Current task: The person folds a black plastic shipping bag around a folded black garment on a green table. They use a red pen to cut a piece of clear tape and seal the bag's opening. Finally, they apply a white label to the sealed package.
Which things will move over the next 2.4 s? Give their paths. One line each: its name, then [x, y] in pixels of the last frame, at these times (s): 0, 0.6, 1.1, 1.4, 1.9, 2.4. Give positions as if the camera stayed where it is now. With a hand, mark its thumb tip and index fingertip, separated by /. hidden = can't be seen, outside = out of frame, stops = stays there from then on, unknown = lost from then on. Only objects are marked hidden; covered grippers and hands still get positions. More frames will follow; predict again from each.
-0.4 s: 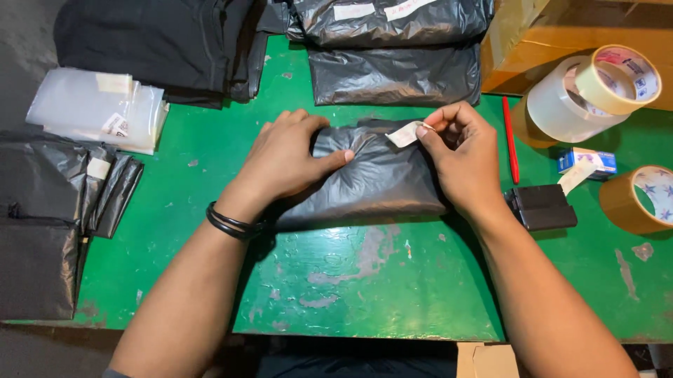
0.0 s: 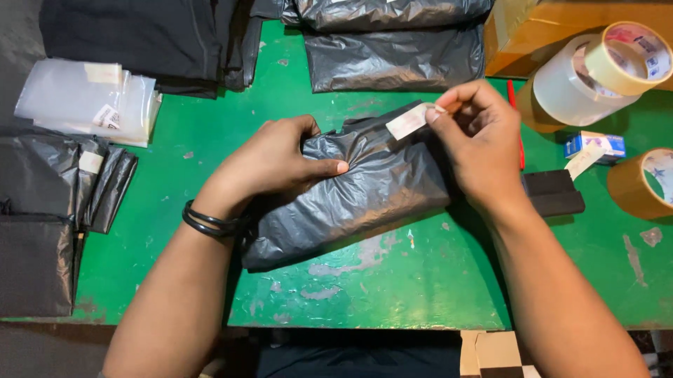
black plastic-wrapped package: [349, 189] [353, 132] [347, 137] [348, 162] stops
small white label with red writing: [412, 120] [499, 91] [421, 112] [385, 151] [375, 151] [365, 158]
left hand: [341, 173]/[313, 154] [328, 177]/[342, 174] [356, 164]/[358, 105] [362, 199]/[369, 131] [356, 162]/[355, 169] [341, 163]/[338, 151]
right hand: [428, 114]/[437, 102] [516, 84]/[542, 87] [428, 112]/[437, 109] [389, 145]/[409, 124] [392, 141]/[402, 145] [386, 150]/[396, 162]

